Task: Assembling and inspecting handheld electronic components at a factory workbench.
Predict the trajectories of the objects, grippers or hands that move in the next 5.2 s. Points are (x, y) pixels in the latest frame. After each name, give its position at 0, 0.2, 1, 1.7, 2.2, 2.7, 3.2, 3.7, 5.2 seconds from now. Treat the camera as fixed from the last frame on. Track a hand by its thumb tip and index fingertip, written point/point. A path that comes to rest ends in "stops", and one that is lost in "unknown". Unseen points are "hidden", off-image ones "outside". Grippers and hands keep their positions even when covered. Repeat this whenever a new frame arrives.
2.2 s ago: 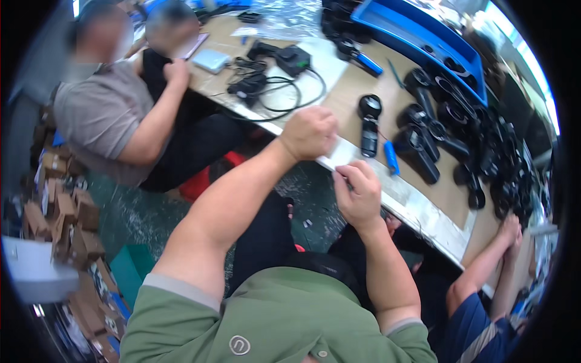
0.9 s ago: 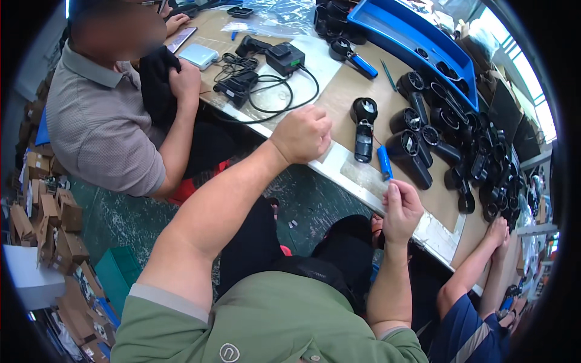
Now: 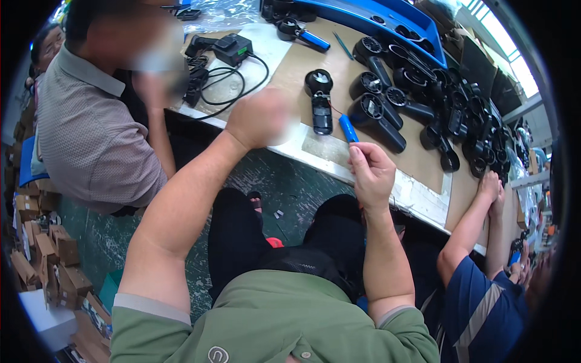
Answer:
left hand: (278, 110)/(278, 110) (276, 108)/(277, 106) (289, 88)/(284, 72) (329, 137)/(342, 103) (326, 133)/(338, 100) (330, 134)/(338, 99) (333, 134)/(339, 99) (337, 133)/(341, 98) (319, 83)/(307, 67)
right hand: (353, 152)/(349, 149) (354, 152)/(350, 149) (350, 152)/(347, 150) (357, 150)/(354, 144) (383, 143)/(394, 128) (376, 145)/(389, 124) stops

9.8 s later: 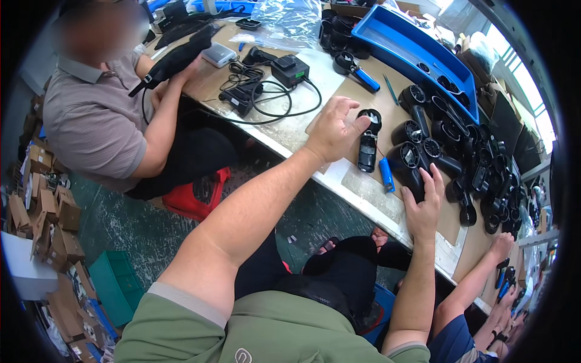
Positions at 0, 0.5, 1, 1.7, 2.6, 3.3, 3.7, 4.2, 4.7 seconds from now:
left hand: (368, 118)/(356, 108) (373, 122)/(361, 109) (370, 118)/(357, 107) (372, 120)/(359, 108) (366, 118)/(355, 108) (367, 118)/(356, 108) (367, 117)/(352, 91) (346, 150)/(348, 121) (344, 147)/(338, 134)

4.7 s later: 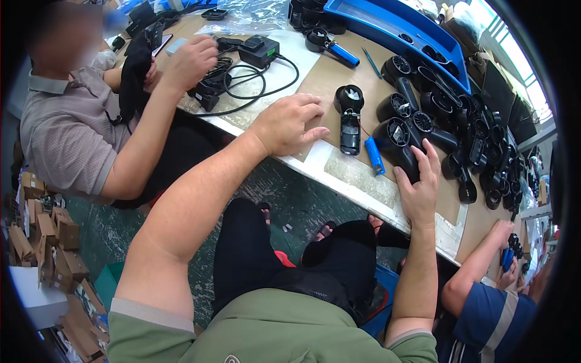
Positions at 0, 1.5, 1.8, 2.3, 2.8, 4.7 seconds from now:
left hand: (325, 130)/(318, 116) (318, 134)/(316, 111) (317, 131)/(316, 112) (303, 126)/(315, 116) (299, 125)/(317, 114) (307, 122)/(317, 113)

